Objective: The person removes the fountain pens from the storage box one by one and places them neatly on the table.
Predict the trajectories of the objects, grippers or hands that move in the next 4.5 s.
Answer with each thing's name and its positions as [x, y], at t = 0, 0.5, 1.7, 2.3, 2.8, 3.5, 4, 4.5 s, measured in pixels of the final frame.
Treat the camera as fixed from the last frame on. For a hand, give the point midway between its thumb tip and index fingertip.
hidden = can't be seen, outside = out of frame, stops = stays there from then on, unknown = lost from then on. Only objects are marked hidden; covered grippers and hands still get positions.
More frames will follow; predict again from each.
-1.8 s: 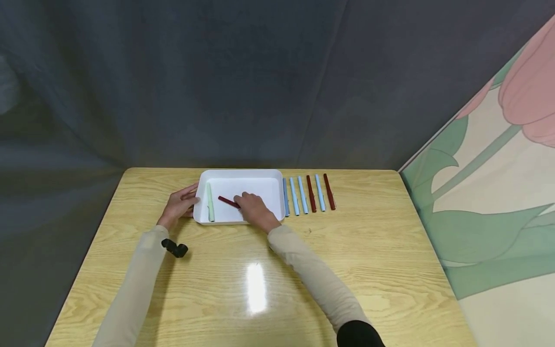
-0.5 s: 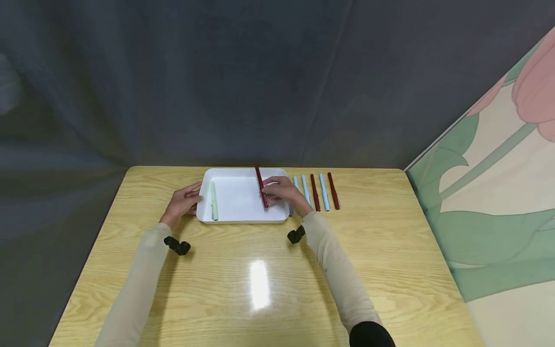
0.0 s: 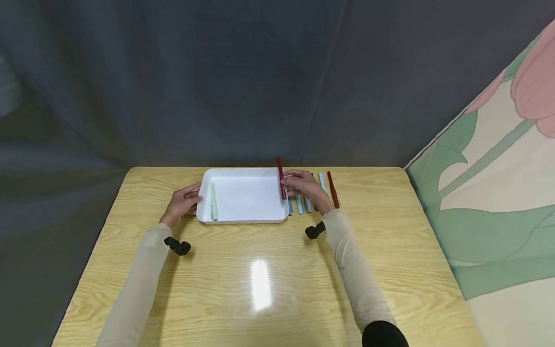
dark red fountain pen: [282, 178] [299, 176] [338, 178] [343, 190] stops
right hand: [288, 178] [306, 177] [345, 178] [351, 190] [350, 190] [350, 180] [316, 176] [275, 176]

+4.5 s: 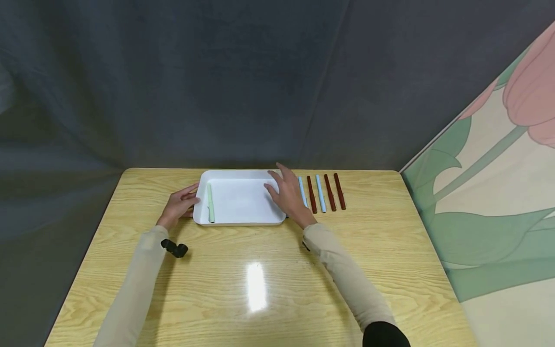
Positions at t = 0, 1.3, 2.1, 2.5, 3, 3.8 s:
pale green fountain pen: [211, 203] [211, 203] [211, 203] [210, 204] [219, 201] [231, 198]
right hand: [273, 178] [233, 192] [218, 206] [214, 211] [223, 207] [236, 197]

